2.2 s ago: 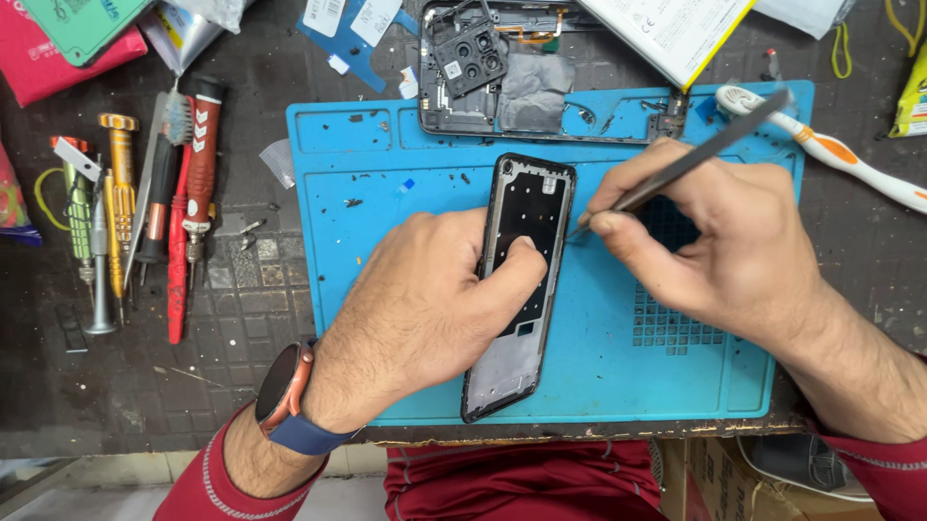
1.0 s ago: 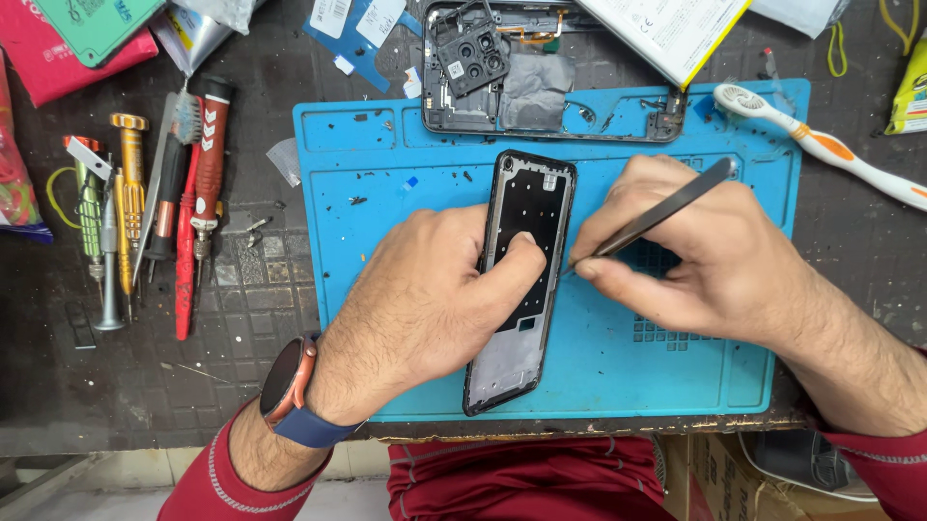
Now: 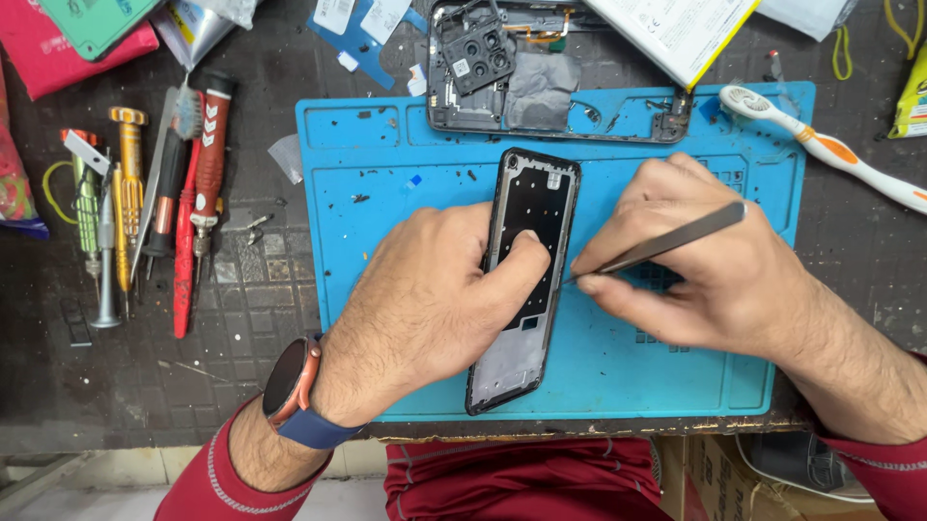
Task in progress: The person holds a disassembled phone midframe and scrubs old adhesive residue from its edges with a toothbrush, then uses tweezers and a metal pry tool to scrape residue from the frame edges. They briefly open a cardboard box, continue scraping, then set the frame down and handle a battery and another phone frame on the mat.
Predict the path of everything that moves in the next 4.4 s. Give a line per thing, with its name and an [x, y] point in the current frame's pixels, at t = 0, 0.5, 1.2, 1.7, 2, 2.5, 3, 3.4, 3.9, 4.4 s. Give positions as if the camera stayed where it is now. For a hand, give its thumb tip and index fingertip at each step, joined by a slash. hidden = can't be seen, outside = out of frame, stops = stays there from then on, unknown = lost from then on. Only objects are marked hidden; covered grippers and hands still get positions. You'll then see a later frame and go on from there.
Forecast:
black and silver phone midframe: [523, 281] [522, 281] [521, 282] [518, 279] [519, 278] [521, 275] [520, 287] [531, 328] [517, 320] [504, 312]
metal tweezers: [659, 243] [610, 327] [675, 249] [700, 210] [684, 213] [666, 229] [789, 178] [810, 203] [830, 154] [699, 188]
left hand: [529, 244]/[502, 272] [530, 238]/[501, 269] [530, 240]/[503, 269] [531, 238]/[500, 273] [527, 241]/[495, 272] [530, 236]/[500, 269] [543, 261]/[515, 280] [567, 316]/[505, 312] [564, 293]/[479, 311] [538, 254]/[490, 285]
right hand: [582, 311]/[582, 290] [564, 373]/[560, 358] [597, 283]/[595, 266] [614, 188]/[622, 176] [606, 187]/[607, 177] [609, 176]/[598, 171] [672, 147]/[705, 129] [712, 152]/[724, 149] [704, 162]/[728, 131] [645, 240]/[638, 213]

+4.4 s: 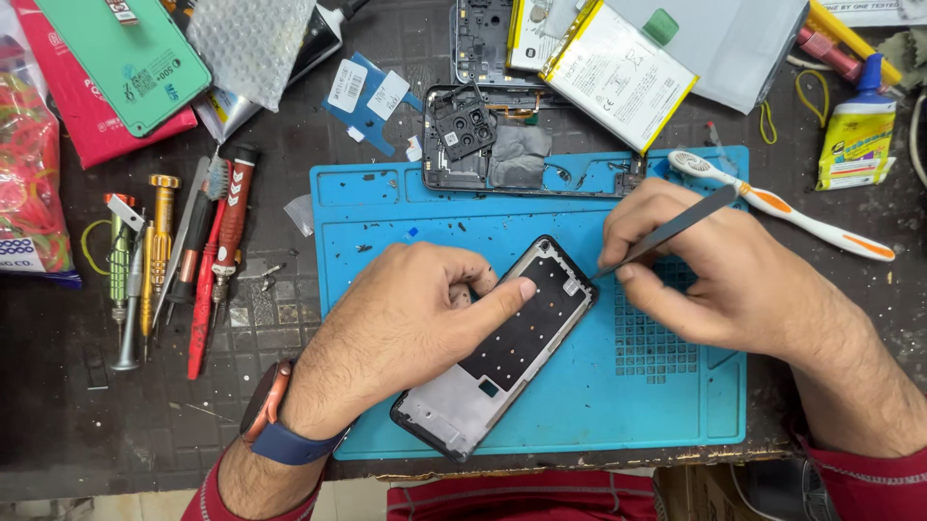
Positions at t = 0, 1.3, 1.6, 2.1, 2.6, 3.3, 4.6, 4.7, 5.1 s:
black and silver phone midframe: [495, 350] [492, 354] [491, 351] [491, 356] [490, 354] [522, 250] [482, 223] stops
metal tweezers: [665, 233] [681, 282] [664, 273] [664, 222] [660, 234] [791, 212] [820, 281] [850, 246] [682, 301]
left hand: [525, 294]/[482, 325] [514, 275]/[479, 311] [516, 272]/[472, 313] [518, 277]/[467, 320] [520, 278]/[466, 323] [499, 241]/[505, 222] [530, 274]/[522, 250] [528, 273]/[517, 251] [522, 270]/[512, 244]
right hand: [622, 280]/[613, 256] [632, 304]/[622, 284] [625, 309]/[614, 287] [626, 287]/[622, 255] [623, 294]/[622, 261] [681, 234]/[722, 198] [687, 255]/[712, 238] [725, 231]/[742, 217] [621, 252]/[645, 231]

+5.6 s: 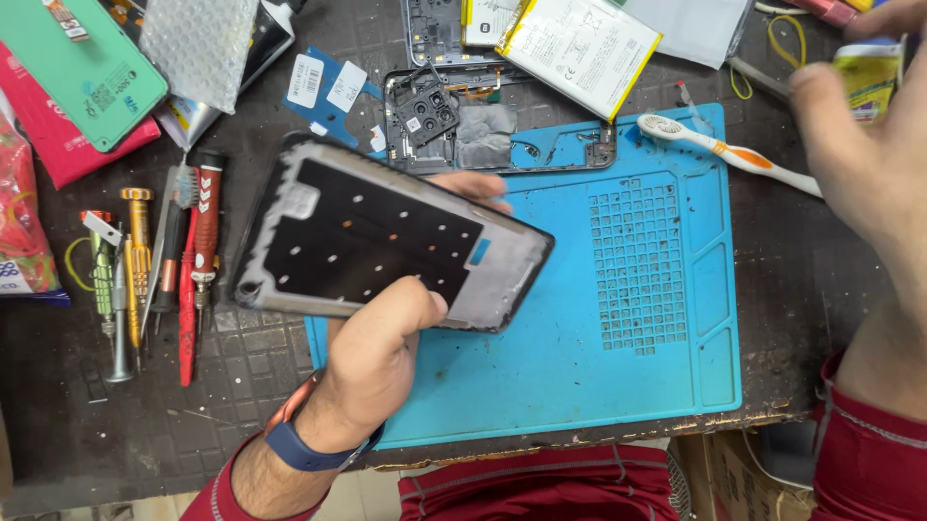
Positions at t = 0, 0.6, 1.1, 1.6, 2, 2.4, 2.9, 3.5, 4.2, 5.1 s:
black and silver phone midframe: [388, 239] [475, 292] [496, 308] [490, 304] [487, 303] [485, 300] [491, 302] [478, 294] stops
metal tweezers: [782, 91] [769, 131] stops
white and orange toothbrush: [753, 162] [800, 146] [580, 319] [571, 387] [560, 348] [604, 445] [578, 387] [596, 425] [596, 427] [596, 447]
left hand: [424, 309]/[472, 224] [489, 321]/[534, 239] [485, 264]/[535, 225] [484, 258]/[523, 226] [489, 250]/[522, 221] [486, 250]/[523, 218] [492, 244]/[523, 214] [483, 241]/[515, 207] [512, 248]/[520, 214] [524, 272]/[522, 216]
right hand: [818, 103]/[845, 73] [762, 146]/[797, 123] [569, 321]/[571, 262] [564, 395]/[551, 337] [556, 367]/[548, 309] [608, 454]/[597, 401] [578, 409]/[561, 345] [594, 443]/[583, 388] [589, 441]/[565, 370] [597, 473]/[578, 414]

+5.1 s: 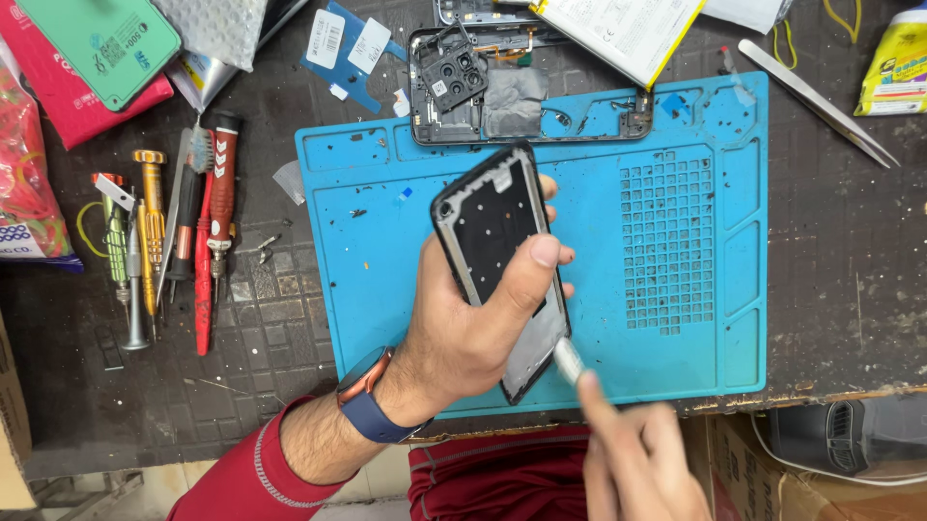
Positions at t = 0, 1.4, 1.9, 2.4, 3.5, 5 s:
black and silver phone midframe: [505, 269] [485, 247] [469, 248] [467, 257] [543, 302] [549, 318]
white and orange toothbrush: [605, 426] [578, 448] [567, 433] [594, 458] [751, 162] [694, 234]
left hand: [548, 247]/[545, 190] [334, 201]/[541, 167] [326, 232]/[512, 186] [314, 244]/[507, 200] [444, 185]/[606, 243] [502, 213]/[613, 274]
right hand: [605, 451]/[589, 393] [572, 435]/[557, 388] [566, 441]/[541, 392] [585, 469]/[566, 417] [701, 191]/[687, 152] [628, 228]/[602, 196]

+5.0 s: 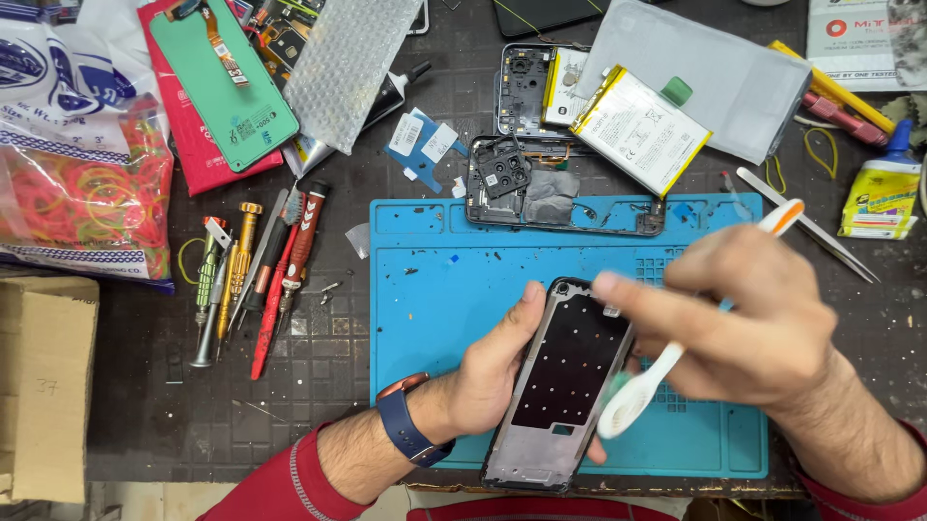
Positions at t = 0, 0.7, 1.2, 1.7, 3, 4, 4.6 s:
black and silver phone midframe: [562, 385] [567, 397] [656, 424] hidden [563, 369] [570, 376] [579, 392]
metal tweezers: [808, 224] [808, 224] [808, 224] [808, 224] [808, 224] [785, 251] [701, 268]
white and orange toothbrush: [700, 321] [731, 350] [891, 234] [850, 231] [790, 194] stops
left hand: [527, 283]/[625, 350] [535, 298]/[644, 367] [550, 319]/[692, 374] [556, 291]/[677, 344] [549, 257]/[645, 309] [544, 268]/[638, 305] [558, 289]/[643, 324]
right hand: [640, 309]/[618, 279] [666, 342]/[644, 306] [851, 186]/[817, 187] [821, 185]/[801, 164] [816, 284]/[848, 235] [791, 269]/[778, 269] [678, 289]/[669, 264]

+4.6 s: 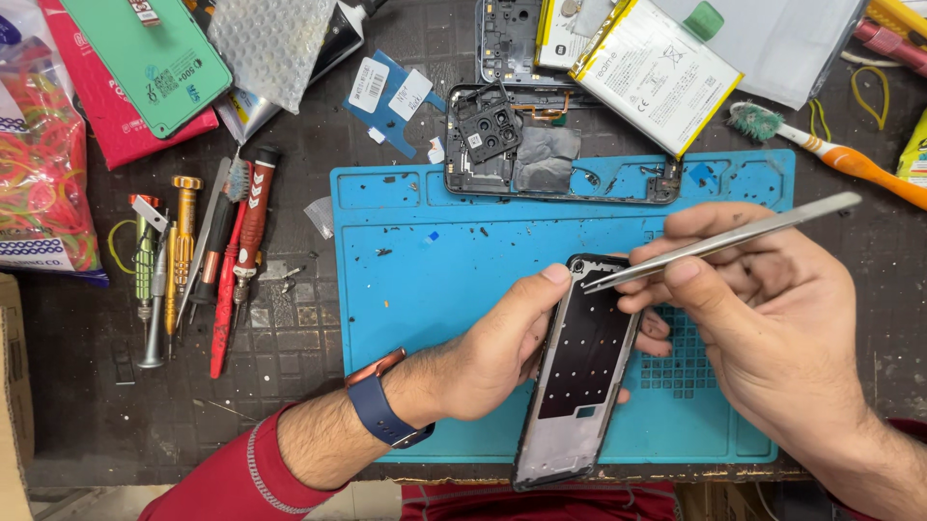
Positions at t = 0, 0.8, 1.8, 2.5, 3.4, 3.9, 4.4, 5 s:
black and silver phone midframe: [577, 372] [583, 376] [590, 386] [588, 390] [586, 397] [586, 398] [582, 398] [554, 378]
metal tweezers: [720, 242] [717, 241] [772, 262] [772, 297] [767, 295] [768, 296] [766, 286] [893, 79]
left hand: [554, 263]/[646, 297] [560, 278]/[640, 299] [565, 278]/[643, 296] [568, 278]/[652, 291] [577, 286]/[650, 314] [582, 292]/[652, 308] [577, 286]/[655, 313] [547, 264]/[652, 331]
right hand: [687, 260]/[677, 230] [686, 264]/[677, 237] [719, 283]/[728, 252] [712, 304]/[750, 260] [716, 306]/[746, 268] [720, 303]/[745, 273] [739, 295]/[756, 259] [923, 133]/[841, 125]

